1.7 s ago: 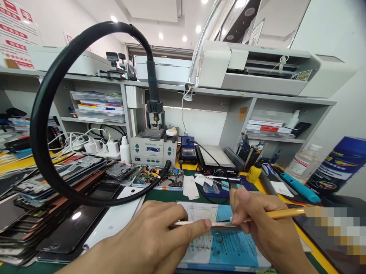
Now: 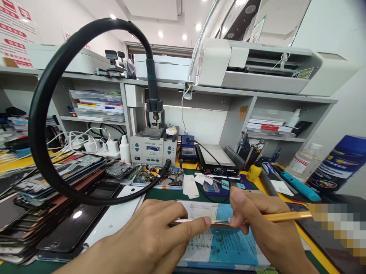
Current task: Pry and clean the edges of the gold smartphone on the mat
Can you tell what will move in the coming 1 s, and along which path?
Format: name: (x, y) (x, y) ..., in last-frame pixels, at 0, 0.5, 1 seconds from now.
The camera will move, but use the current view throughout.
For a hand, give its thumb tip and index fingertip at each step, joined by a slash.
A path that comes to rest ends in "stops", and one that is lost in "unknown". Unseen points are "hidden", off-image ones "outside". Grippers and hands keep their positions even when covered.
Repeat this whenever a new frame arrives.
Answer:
gold-handled craft knife: (269, 218) (268, 217) (272, 184)
right hand: (231, 190)/(231, 229) (233, 189)/(233, 228) (242, 168)/(239, 175)

